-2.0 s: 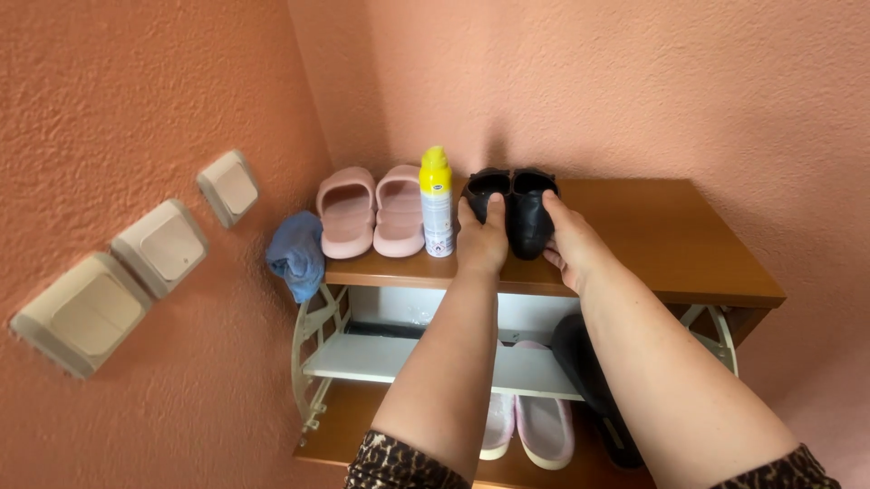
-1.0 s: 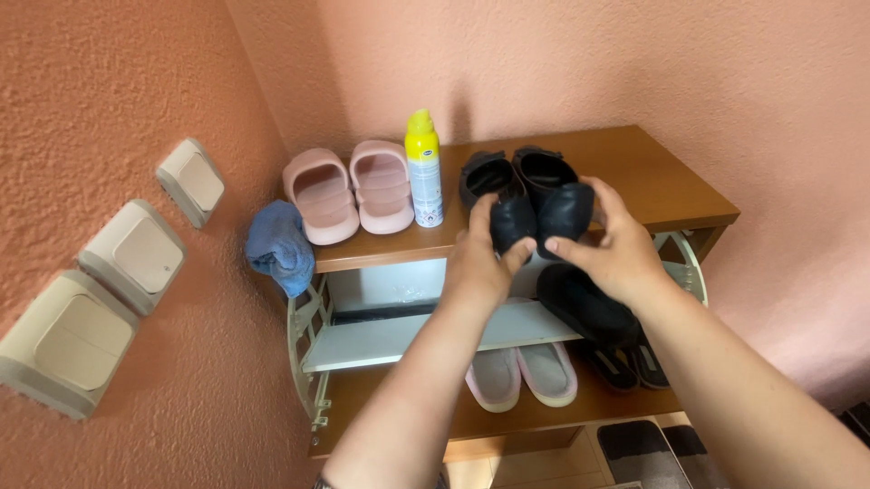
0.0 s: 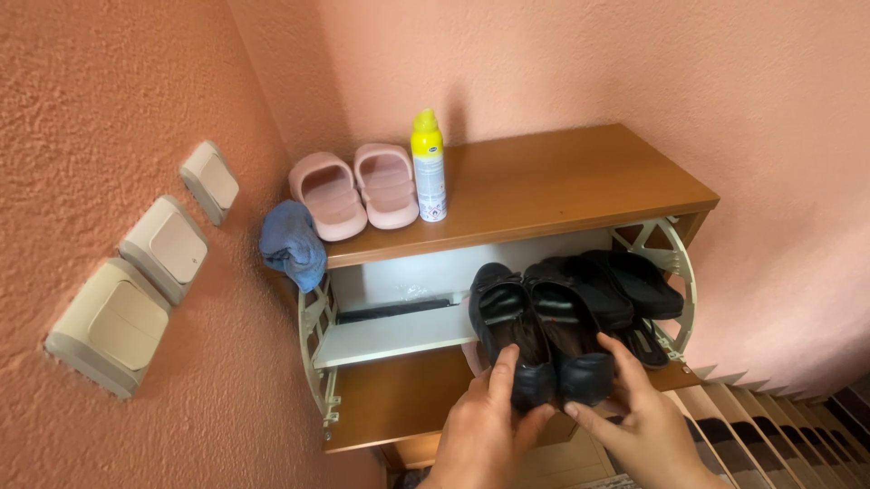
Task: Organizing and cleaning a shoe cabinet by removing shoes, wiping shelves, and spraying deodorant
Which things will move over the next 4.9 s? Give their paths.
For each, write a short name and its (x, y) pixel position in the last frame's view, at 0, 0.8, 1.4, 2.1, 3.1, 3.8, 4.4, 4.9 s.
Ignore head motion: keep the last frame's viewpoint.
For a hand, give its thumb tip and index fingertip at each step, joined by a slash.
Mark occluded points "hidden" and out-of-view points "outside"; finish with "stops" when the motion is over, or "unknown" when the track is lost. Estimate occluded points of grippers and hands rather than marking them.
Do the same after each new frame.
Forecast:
black leather heeled shoe: (511, 334) (486, 289) (486, 292) (474, 297) stops
black leather heeled shoe: (568, 331) (526, 286) (527, 289) (525, 296) stops
yellow-capped deodorant spray can: (428, 166) (428, 166) (428, 166) (428, 166) (409, 343) (359, 401) (353, 387) (354, 376)
left hand: (546, 410)/(511, 344) (506, 308)/(479, 280) (508, 312)/(470, 280) (377, 254)/(369, 235) (416, 369)/(386, 298) (367, 439)/(351, 418) (366, 438)/(367, 396) (370, 407)/(363, 379)
right hand: (570, 406)/(597, 334) (515, 309)/(534, 264) (519, 313)/(545, 266) (437, 210)/(468, 166) (409, 375)/(406, 338) (385, 432)/(378, 392) (373, 408)/(360, 382) (376, 403)/(360, 379)

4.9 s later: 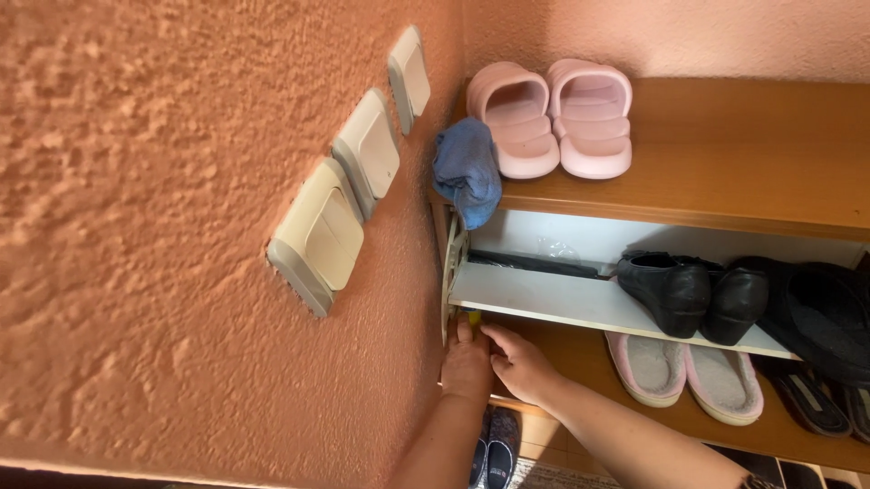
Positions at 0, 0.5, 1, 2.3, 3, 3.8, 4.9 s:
pink rubber slide sandal: (514, 120) (514, 120) (513, 114) (585, 383) (526, 296) (521, 276) (518, 273)
pink rubber slide sandal: (591, 118) (591, 118) (594, 116) (709, 389) (594, 300) (583, 288) (580, 280)
left hand: (484, 354)/(481, 324) (550, 284)/(557, 255) (546, 162)/(547, 154) outside/(648, 483) (529, 365)/(550, 337) (540, 331)/(541, 301) outside
right hand: (495, 356)/(482, 326) (599, 233)/(601, 213) (585, 185)/(587, 152) outside/(727, 463) (580, 357)/(580, 332) (566, 344)/(576, 310) (699, 387)/(705, 380)

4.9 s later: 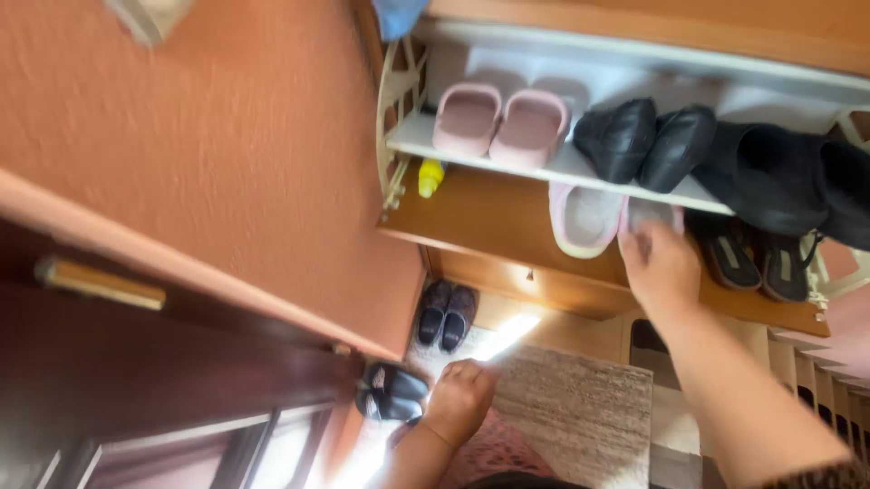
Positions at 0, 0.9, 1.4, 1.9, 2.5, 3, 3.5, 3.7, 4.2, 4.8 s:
dark patterned slipper: (434, 311) (434, 311) (434, 311) (434, 311) (434, 311) (434, 314) (433, 317) (436, 328) (436, 376) (436, 418)
dark patterned slipper: (459, 318) (459, 318) (459, 318) (459, 318) (459, 318) (457, 319) (459, 322) (464, 337) (484, 385) (513, 356)
left hand: (487, 386)/(498, 376) (463, 458)/(465, 446) (479, 447)/(486, 451) (456, 408)/(459, 400) (442, 377)/(442, 376) (430, 348)/(420, 343) (439, 339)/(430, 336) (446, 352)/(436, 349) (456, 433)/(430, 403) (463, 458)/(408, 399)
right hand: (627, 239)/(636, 235) (618, 200)/(642, 195) (592, 379)/(602, 371) (490, 390)/(498, 388) (462, 373)/(471, 370) (450, 352)/(466, 350) (459, 344)/(468, 344) (469, 358)/(475, 358) (492, 433)/(502, 417) (512, 429)/(538, 388)

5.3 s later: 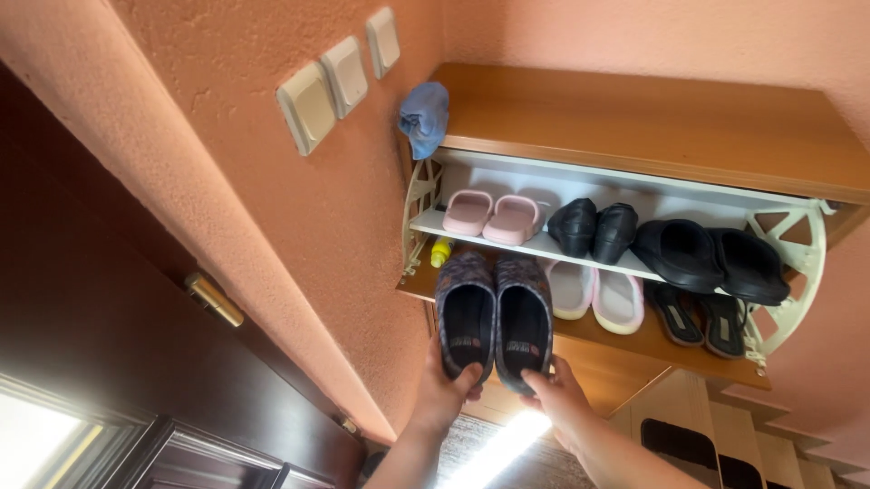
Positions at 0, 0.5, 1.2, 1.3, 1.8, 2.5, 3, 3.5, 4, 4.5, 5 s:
pink rubber slide sandal: (468, 212) (468, 212) (468, 212) (468, 212) (468, 212) (470, 210) (456, 215) (484, 111) (490, 102) stops
pink rubber slide sandal: (513, 220) (513, 220) (513, 220) (513, 220) (513, 220) (524, 226) (504, 249) (554, 150) (557, 110) stops
dark patterned slipper: (466, 316) (472, 261) (464, 247) (464, 248) (464, 247) (464, 247) (464, 247) (464, 247) (464, 247) (464, 247) (460, 270)
dark patterned slipper: (523, 322) (518, 278) (506, 261) (505, 259) (505, 254) (505, 245) (496, 244) (496, 244) (496, 244) (496, 244) (499, 266)
left hand: (477, 364)/(450, 328) (475, 299)/(461, 276) (475, 280)/(447, 262) (477, 283)/(447, 264) (480, 239)/(476, 231) (494, 213)/(492, 216) (487, 227)/(471, 229) (518, 139)/(501, 141) (525, 93)/(525, 98) (466, 244)/(462, 242) (449, 290)/(443, 295)
right hand: (524, 369)/(535, 354) (516, 313)/(527, 304) (508, 294)/(525, 289) (507, 292)/(526, 288) (507, 296)/(535, 293) (514, 302)/(527, 294) (513, 315)/(528, 300) (546, 225)/(575, 193) (553, 138)/(574, 121) (530, 287)/(537, 281) (514, 302)/(522, 299)

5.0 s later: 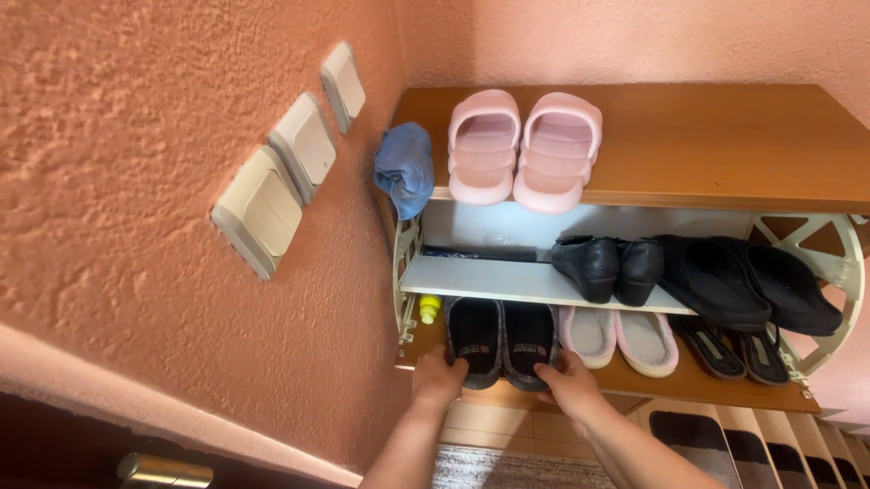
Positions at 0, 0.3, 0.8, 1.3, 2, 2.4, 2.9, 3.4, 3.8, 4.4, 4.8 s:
pink rubber slide sandal: (483, 147) (483, 147) (483, 147) (483, 147) (483, 147) (483, 147) (482, 144) (516, 237) (545, 438) (475, 416) (466, 345)
pink rubber slide sandal: (557, 152) (557, 152) (557, 152) (557, 152) (557, 152) (557, 152) (558, 144) (618, 242) (652, 443) (547, 409) (526, 347)
dark patterned slipper: (473, 341) (465, 369) (456, 374) (466, 264) (465, 258) (466, 265) stops
dark patterned slipper: (529, 344) (533, 374) (534, 381) (526, 264) stops
left hand: (460, 359)/(453, 363) (450, 409)/(445, 411) (439, 438)/(429, 434) (455, 300)/(450, 303) (453, 279)/(440, 283) (460, 245)/(434, 240) (488, 170)/(454, 171) (519, 304)/(469, 269) outside/(504, 463) (484, 468)/(451, 429) (468, 374)/(449, 353)
right hand: (537, 362)/(543, 353) (541, 418)/(555, 404) (546, 450)/(558, 419) (533, 295)/(546, 289) (528, 283)/(540, 284) (534, 257)/(560, 256) (563, 165)/(581, 171) (614, 324)/(659, 277) outside/(687, 477) (562, 471)/(575, 423) (533, 384)/(545, 354)

